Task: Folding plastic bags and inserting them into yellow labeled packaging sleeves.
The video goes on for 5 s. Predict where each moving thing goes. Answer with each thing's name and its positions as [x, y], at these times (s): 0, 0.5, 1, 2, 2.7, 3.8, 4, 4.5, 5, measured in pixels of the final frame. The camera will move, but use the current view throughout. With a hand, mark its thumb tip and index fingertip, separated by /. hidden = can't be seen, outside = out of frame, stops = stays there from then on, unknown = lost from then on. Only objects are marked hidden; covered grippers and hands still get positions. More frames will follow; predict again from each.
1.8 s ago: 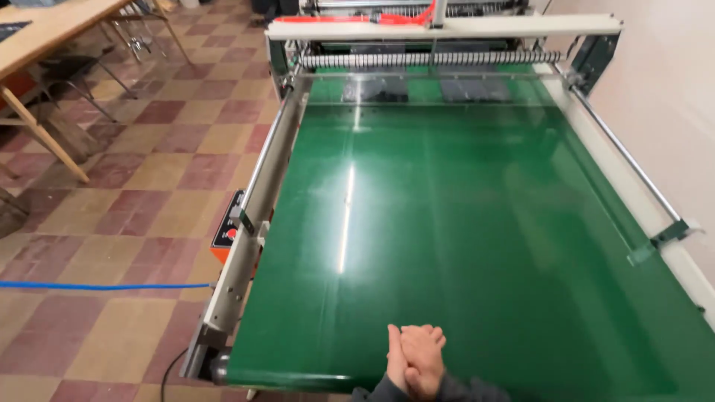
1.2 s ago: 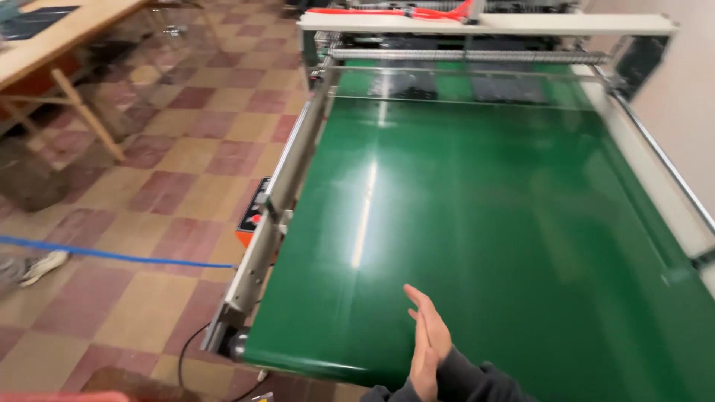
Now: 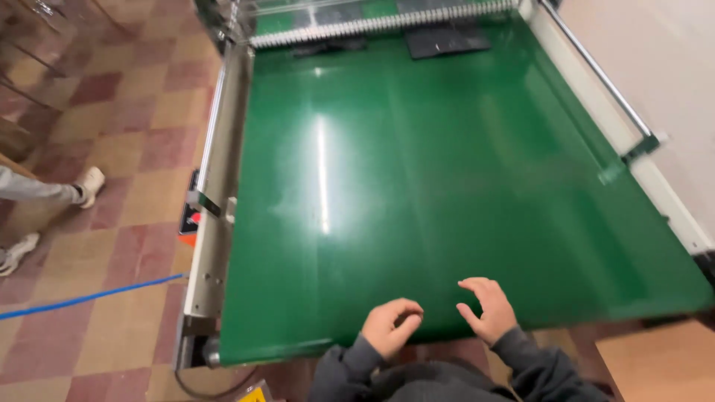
black plastic bag: [445, 36] [445, 36] [445, 36] [454, 218] [447, 215] [470, 260] [484, 269] [492, 267] [492, 267]
black plastic bag: [328, 36] [328, 36] [328, 36] [328, 36] [328, 36] [328, 36] [328, 36] [299, 191] [285, 180]
left hand: [416, 322]/[420, 316] [460, 353]/[456, 322] [455, 335]/[449, 284] [398, 208]/[388, 207] [378, 222]/[417, 228] [455, 307]/[449, 311] [442, 255]/[450, 273] [367, 280]/[347, 244] [321, 268]/[311, 247]
right hand: [460, 309]/[461, 285] [473, 343]/[480, 295] [514, 324]/[507, 272] [473, 199]/[476, 178] [482, 222]/[481, 222] [461, 320]/[456, 301] [508, 292]/[506, 295] [399, 292]/[400, 257] [355, 243]/[360, 239]

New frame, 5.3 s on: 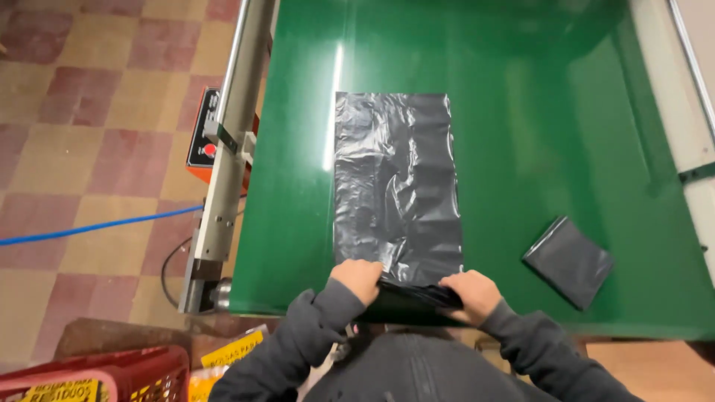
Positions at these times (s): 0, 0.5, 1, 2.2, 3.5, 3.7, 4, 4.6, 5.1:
black plastic bag: [397, 192] [381, 177] [382, 168] [398, 207] [433, 231] [436, 231] [445, 215] [451, 281] [438, 288]
yellow labeled packaging sleeve: [206, 385] [206, 385] [206, 385] [206, 385] [206, 385] [206, 385] outside [357, 249] [380, 234]
left hand: [373, 280]/[371, 273] [323, 160]/[323, 173] [413, 171]/[407, 153] [366, 234]/[359, 203] [384, 278]/[377, 272] [279, 389]/[281, 385] outside [377, 264]/[377, 266] [412, 252]/[407, 245]
right hand: [442, 310]/[443, 279] [414, 128]/[418, 119] [413, 125]/[420, 114] [428, 190]/[448, 157] [436, 226]/[428, 218] [427, 231]/[423, 224] [429, 216]/[431, 212] [458, 265]/[460, 263] [454, 272]/[458, 263]

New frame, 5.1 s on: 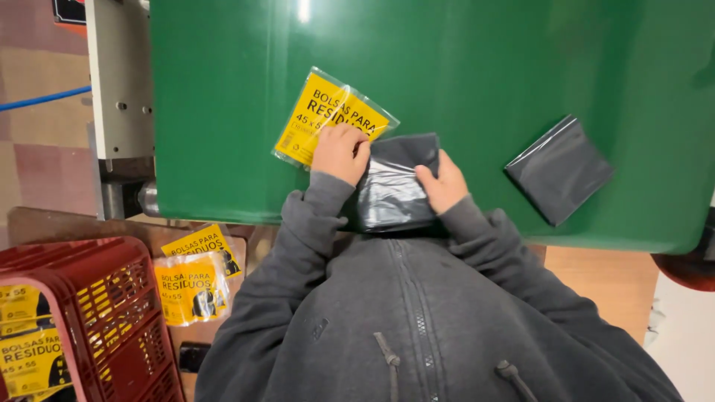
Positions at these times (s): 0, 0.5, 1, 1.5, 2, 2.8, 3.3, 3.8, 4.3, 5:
black plastic bag: [559, 170] [559, 170] [559, 170] [559, 170] [559, 170] [559, 170] [565, 186] [490, 161] [435, 156] [388, 183]
black plastic bag: [399, 182] [364, 203] [364, 192] [388, 233] [257, 332] hidden hidden hidden hidden hidden
yellow labeled packaging sleeve: [333, 121] [324, 122] [326, 131] [358, 199] outside outside outside hidden hidden hidden
yellow labeled packaging sleeve: [191, 287] [191, 287] [191, 287] [191, 287] [191, 287] [175, 261] [141, 220] [356, 91] [366, 95] [369, 97]
left hand: [369, 146]/[364, 137] [360, 149]/[372, 136] [337, 181]/[320, 178] [354, 249]/[341, 249] [237, 371]/[170, 330] [211, 269]/[199, 269] [170, 234]/[176, 233] [386, 132]/[381, 131] [400, 119]/[398, 115] [406, 150]/[406, 138]
right hand: [416, 170]/[421, 159] [374, 163]/[372, 155] [384, 158]/[383, 150] [413, 215]/[418, 212] [264, 301]/[260, 303] unknown

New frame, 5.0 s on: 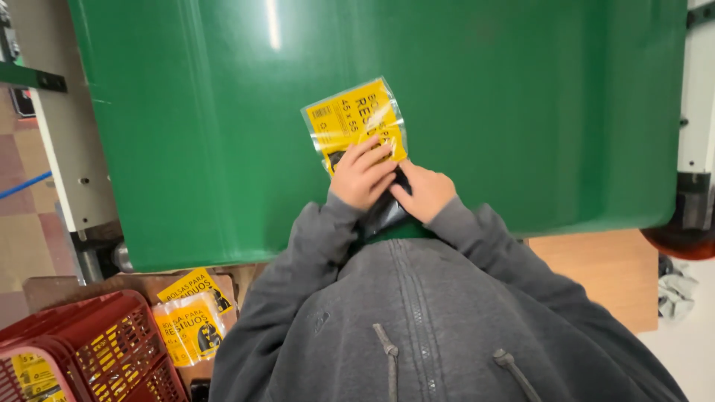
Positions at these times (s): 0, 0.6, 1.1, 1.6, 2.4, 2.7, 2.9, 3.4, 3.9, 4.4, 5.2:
black plastic bag: [383, 209] [384, 217] [319, 296] hidden hidden hidden hidden hidden hidden hidden hidden
yellow labeled packaging sleeve: [355, 128] [361, 153] [359, 207] [226, 297] outside outside outside outside outside outside hidden
left hand: [397, 174]/[396, 163] [346, 203]/[335, 210] [308, 255]/[299, 260] outside/[160, 396] [227, 331]/[229, 331] outside outside outside outside outside outside/[250, 335]
right hand: [395, 191]/[402, 169] [412, 185]/[413, 181] [405, 214]/[406, 213] [258, 309]/[242, 307] [326, 226]/[348, 232] unknown

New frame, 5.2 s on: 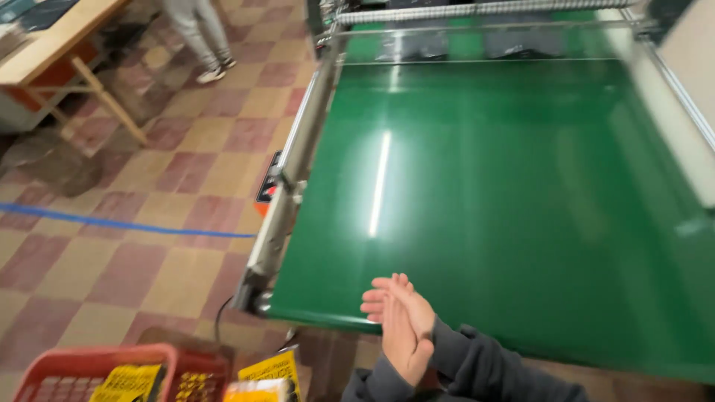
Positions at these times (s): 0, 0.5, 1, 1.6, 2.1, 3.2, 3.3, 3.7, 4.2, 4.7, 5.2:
black plastic bag: [523, 40] [523, 40] [523, 40] [523, 40] [523, 40] [523, 40] [523, 40] [571, 231] [546, 251] [562, 243] [582, 224]
left hand: [428, 340]/[407, 287] [509, 346]/[557, 359] [545, 369]/[558, 344] [525, 324]/[522, 293] [456, 303]/[455, 299] [529, 325]/[550, 285] [535, 326]/[554, 281] [554, 333]/[551, 326] [490, 235]/[481, 233] [567, 272]/[563, 256] [481, 237]/[507, 243]
right hand: [396, 282]/[379, 283] [567, 397]/[546, 374] [552, 327]/[534, 329] [529, 312]/[492, 310] [538, 313]/[542, 292] [578, 337]/[587, 287] [594, 336]/[601, 283] [684, 366]/[671, 348] [565, 218]/[565, 212] [563, 229]/[568, 218] [630, 269]/[625, 262]

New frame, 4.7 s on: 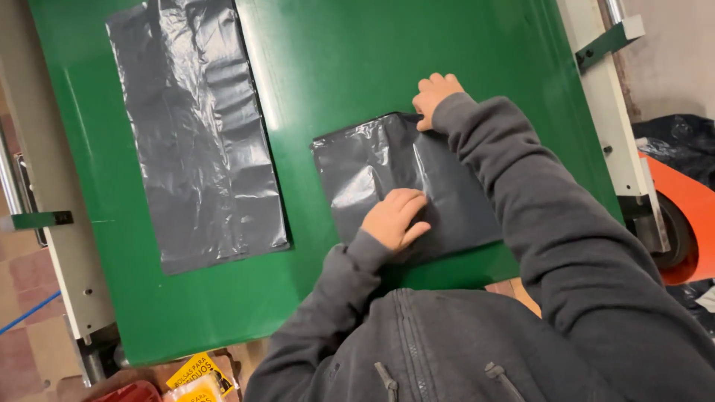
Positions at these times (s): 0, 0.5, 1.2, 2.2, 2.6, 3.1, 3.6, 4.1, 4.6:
black plastic bag: [408, 188] [418, 185] [390, 189] [435, 214] [431, 233] [439, 218] [404, 231] [404, 231] hidden
black plastic bag: [198, 134] [198, 134] [198, 134] [198, 134] [198, 134] [198, 134] [178, 129] [218, 166] [267, 152]
left hand: [419, 219]/[415, 193] [322, 192]/[357, 182] [443, 242]/[439, 199] [421, 220]/[401, 184] [394, 279]/[385, 272] [408, 214]/[402, 200] [258, 243]/[217, 202] [213, 274]/[211, 266] [178, 110]/[173, 107]
right hand: [420, 128]/[425, 111] [480, 211]/[473, 206] [428, 137]/[436, 123] [412, 209]/[423, 166] [406, 277]/[399, 249] [459, 220]/[461, 213] [275, 239]/[265, 201] [333, 227]/[330, 221] [299, 70]/[307, 74]

